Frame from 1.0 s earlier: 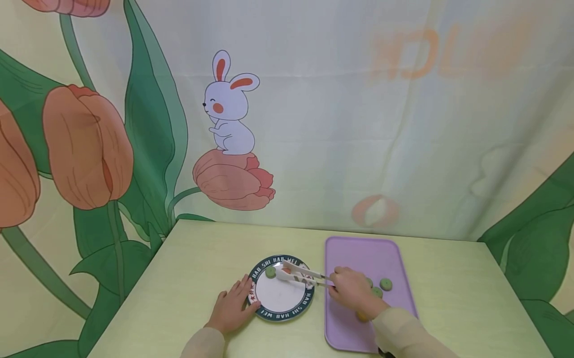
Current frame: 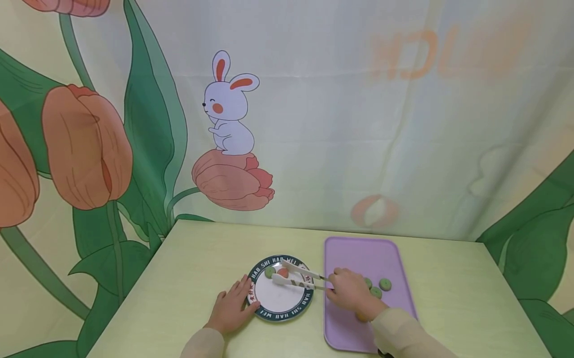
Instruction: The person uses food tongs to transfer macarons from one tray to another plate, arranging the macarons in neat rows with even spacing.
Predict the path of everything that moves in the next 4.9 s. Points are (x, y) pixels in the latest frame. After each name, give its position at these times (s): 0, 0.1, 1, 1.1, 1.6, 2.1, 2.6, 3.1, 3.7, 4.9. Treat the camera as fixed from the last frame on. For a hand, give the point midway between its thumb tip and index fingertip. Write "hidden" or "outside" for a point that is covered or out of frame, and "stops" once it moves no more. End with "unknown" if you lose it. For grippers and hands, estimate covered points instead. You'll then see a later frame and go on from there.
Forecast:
white and purple food tongs: (304, 277) (304, 277) (314, 283) (315, 283) (321, 284) (329, 286) (338, 286) (347, 287) (359, 286) (373, 292)
right hand: (320, 275) (320, 275) (329, 280) (331, 280) (336, 281) (344, 283) (347, 281) (360, 284) (368, 282) (384, 291)

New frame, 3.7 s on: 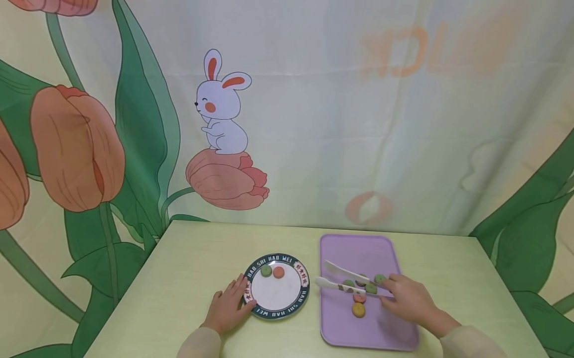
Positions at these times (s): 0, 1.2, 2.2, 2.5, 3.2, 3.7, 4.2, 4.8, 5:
white and purple food tongs: (354, 282) (368, 288) (376, 293) (376, 295) (377, 293) (376, 292) (374, 284) (367, 276) (364, 274)
green macaron: (349, 283) (349, 283) (349, 283) (349, 283) (349, 281) (349, 280) (347, 273) (340, 265) (338, 262)
right hand: (363, 279) (379, 287) (387, 293) (387, 294) (387, 292) (386, 291) (386, 285) (377, 278) (375, 276)

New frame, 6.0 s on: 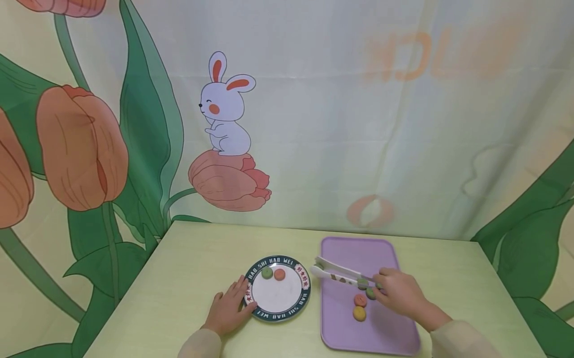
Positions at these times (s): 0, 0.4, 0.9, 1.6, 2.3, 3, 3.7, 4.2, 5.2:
white and purple food tongs: (346, 274) (340, 276) (331, 276) (325, 277) (320, 279) (317, 278) (321, 281) (328, 282) (342, 286)
green macaron: (320, 266) (314, 267) (306, 268) (301, 271) (298, 274) (295, 273) stops
right hand: (359, 276) (353, 275) (347, 275) (340, 275) (335, 275) (331, 274) (336, 276) (344, 278) (355, 281)

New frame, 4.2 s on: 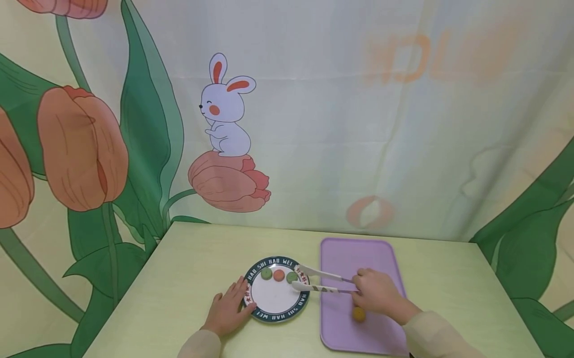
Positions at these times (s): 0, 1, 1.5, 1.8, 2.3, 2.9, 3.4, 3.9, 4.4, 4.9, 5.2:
white and purple food tongs: (327, 282) (342, 287) (350, 290) (354, 292) (361, 296) (371, 300) (376, 303) (380, 304) (384, 304) (389, 307) (389, 307)
right hand: (343, 279) (354, 282) (362, 285) (365, 286) (374, 291) (383, 298) (388, 300) (391, 300) (393, 303) (398, 307) (399, 307)

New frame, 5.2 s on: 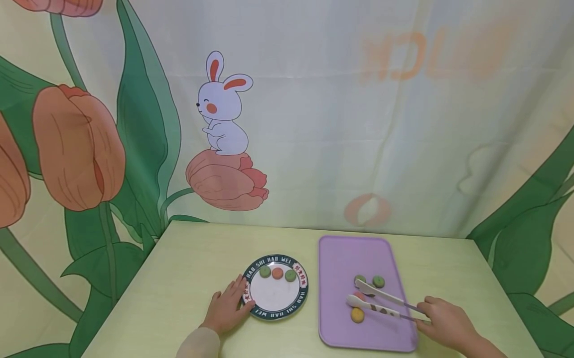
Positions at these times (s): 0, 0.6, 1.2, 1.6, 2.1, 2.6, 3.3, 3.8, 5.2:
white and purple food tongs: (387, 303) (388, 303) (387, 301) (387, 297) (383, 290) (375, 286) (358, 284) (349, 284) (331, 290)
pink macaron: (360, 296) (360, 295) (359, 292) (358, 288) (355, 281) (347, 275) (331, 275) (322, 276) (303, 282)
right hand: (397, 303) (397, 302) (397, 300) (397, 297) (393, 290) (384, 285) (369, 281) (361, 280) (343, 283)

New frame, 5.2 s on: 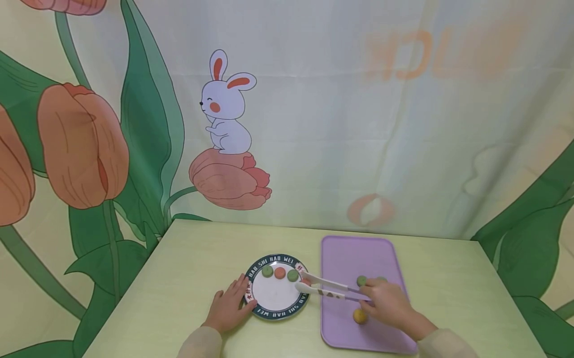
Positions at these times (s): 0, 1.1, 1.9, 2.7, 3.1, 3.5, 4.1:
white and purple food tongs: (334, 290) (320, 293) (311, 293) (303, 292) (300, 291) (297, 289) (292, 288)
pink macaron: (306, 282) (295, 286) (286, 286) (279, 285) (276, 284) (272, 283) (267, 282)
right hand: (345, 283) (333, 287) (326, 287) (319, 286) (315, 284) (312, 283) (309, 285)

